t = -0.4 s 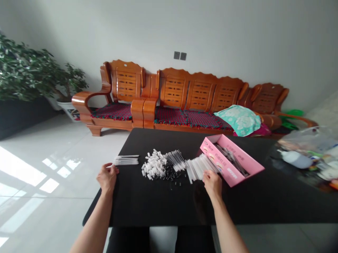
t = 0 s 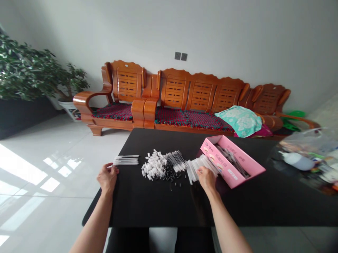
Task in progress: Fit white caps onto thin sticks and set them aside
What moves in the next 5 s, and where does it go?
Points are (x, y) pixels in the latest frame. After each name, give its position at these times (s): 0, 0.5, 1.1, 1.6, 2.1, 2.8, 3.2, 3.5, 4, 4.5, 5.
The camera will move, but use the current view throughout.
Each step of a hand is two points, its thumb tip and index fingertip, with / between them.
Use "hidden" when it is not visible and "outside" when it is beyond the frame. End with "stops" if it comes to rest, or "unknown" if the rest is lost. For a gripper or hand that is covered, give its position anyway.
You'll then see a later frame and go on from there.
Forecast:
translucent pen barrel: hidden (189, 169) (190, 169) (193, 176) (189, 167) (184, 167) (189, 167) (189, 169) (191, 170) (187, 166) (184, 167)
thin dark pen refill: hidden hidden hidden (174, 159) (161, 162) (168, 166) hidden hidden hidden hidden hidden
small black pen tip: hidden hidden hidden hidden hidden hidden hidden (173, 176) (176, 176) (169, 169) (170, 170)
left hand: (115, 166)/(114, 164) (117, 165)/(116, 162) (176, 166)/(179, 167) (177, 161)/(178, 163) (155, 161)/(151, 159) (161, 164)/(160, 160) (164, 166)/(165, 158) (171, 177)/(174, 175) (177, 177)/(177, 175) (168, 169)/(168, 168) (170, 170)/(170, 170)
right hand: (199, 171)/(198, 172) (190, 173)/(191, 174) (192, 175)/(192, 176) (193, 173)/(193, 179) (188, 168)/(189, 167) (182, 168)/(184, 167) (187, 168)/(190, 167) (190, 168)/(192, 167) (190, 169)/(192, 168) (185, 167)/(187, 165) (181, 167)/(183, 166)

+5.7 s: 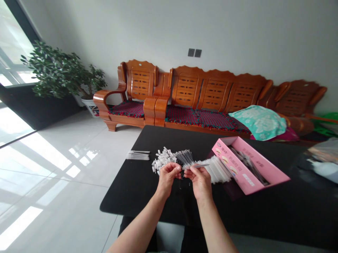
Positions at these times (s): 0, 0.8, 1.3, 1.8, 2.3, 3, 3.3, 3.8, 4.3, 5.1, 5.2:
translucent pen barrel: (195, 167) (195, 168) (195, 168) (195, 168) (194, 168) (195, 171) (196, 170) (190, 173) (191, 171) (184, 168) (183, 167)
small white cap: hidden hidden hidden hidden hidden hidden hidden (153, 169) (153, 170) (166, 165) (169, 165)
left hand: (181, 166)/(181, 169) (182, 166)/(180, 170) (183, 167)/(180, 168) (182, 167)/(180, 166) (180, 165)/(179, 173) (183, 173)/(182, 177) (178, 173)/(179, 172) (153, 169)/(152, 167) (153, 172)/(152, 170) (166, 165)/(165, 163) (168, 165)/(167, 163)

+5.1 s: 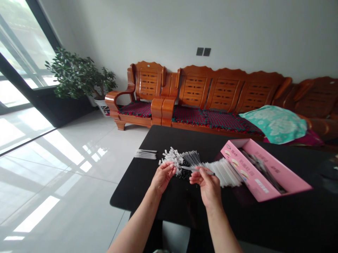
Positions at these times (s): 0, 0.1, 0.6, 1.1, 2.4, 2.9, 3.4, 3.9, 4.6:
translucent pen barrel: (192, 169) (191, 169) (192, 170) (193, 171) (146, 158) (143, 160) stops
small white cap: (174, 165) (177, 166) (181, 168) hidden hidden hidden hidden hidden hidden
left hand: (174, 165)/(173, 163) (176, 165)/(175, 164) (183, 169)/(184, 168) (187, 169)/(189, 170) (138, 154)/(138, 156) (135, 155)/(134, 156) (140, 155)/(140, 157) (180, 178)/(179, 183) (179, 178)/(179, 183)
right hand: (200, 168)/(197, 168) (199, 168)/(196, 167) (199, 168)/(196, 168) (202, 166)/(199, 168) (200, 174)/(198, 171) (200, 175)/(199, 172) (214, 177)/(213, 176) (224, 177)/(225, 177) (219, 175)/(220, 177)

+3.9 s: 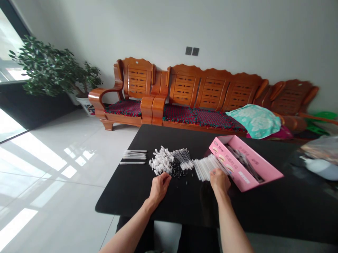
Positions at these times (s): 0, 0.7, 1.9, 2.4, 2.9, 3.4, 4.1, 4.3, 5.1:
translucent pen barrel: hidden (208, 171) (194, 167) (199, 171) (201, 173) (201, 173) (201, 173) (200, 174) (192, 163)
thin dark pen refill: hidden hidden hidden hidden hidden hidden hidden (185, 160) (163, 159)
left hand: (170, 177)/(170, 182) (170, 177)/(170, 181) (169, 177)/(170, 181) (177, 165)/(180, 165) (184, 164)/(184, 167) (187, 168)/(185, 168) (186, 168)/(184, 169) (186, 167)/(183, 168) (157, 158)/(155, 158)
right hand: (212, 172)/(213, 172) (208, 171)/(208, 173) (194, 166)/(194, 170) (199, 170)/(199, 168) (201, 171)/(201, 168) (200, 170)/(200, 168) (200, 170)/(200, 167) (200, 170)/(198, 168) (191, 162)/(193, 162)

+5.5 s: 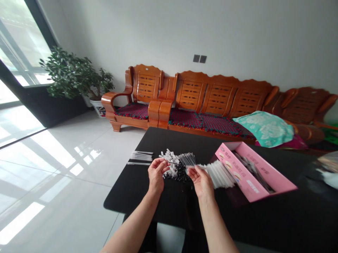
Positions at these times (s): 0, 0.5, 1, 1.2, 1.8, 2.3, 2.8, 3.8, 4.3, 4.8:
translucent pen barrel: (197, 167) (196, 167) (195, 168) (191, 167) (199, 173) (195, 174) (194, 169) stops
thin dark pen refill: (172, 163) (175, 164) (177, 165) (182, 167) hidden hidden hidden hidden hidden hidden
small black pen tip: hidden hidden hidden hidden hidden (191, 182) (179, 168) (181, 171) stops
left hand: (166, 161)/(164, 161) (168, 162)/(166, 161) (169, 162)/(168, 162) (178, 168)/(177, 166) (180, 179)/(182, 177) (193, 190)/(196, 190) (179, 168)/(180, 168) (181, 171)/(181, 172) (180, 170)/(180, 169) (181, 171)/(179, 172)

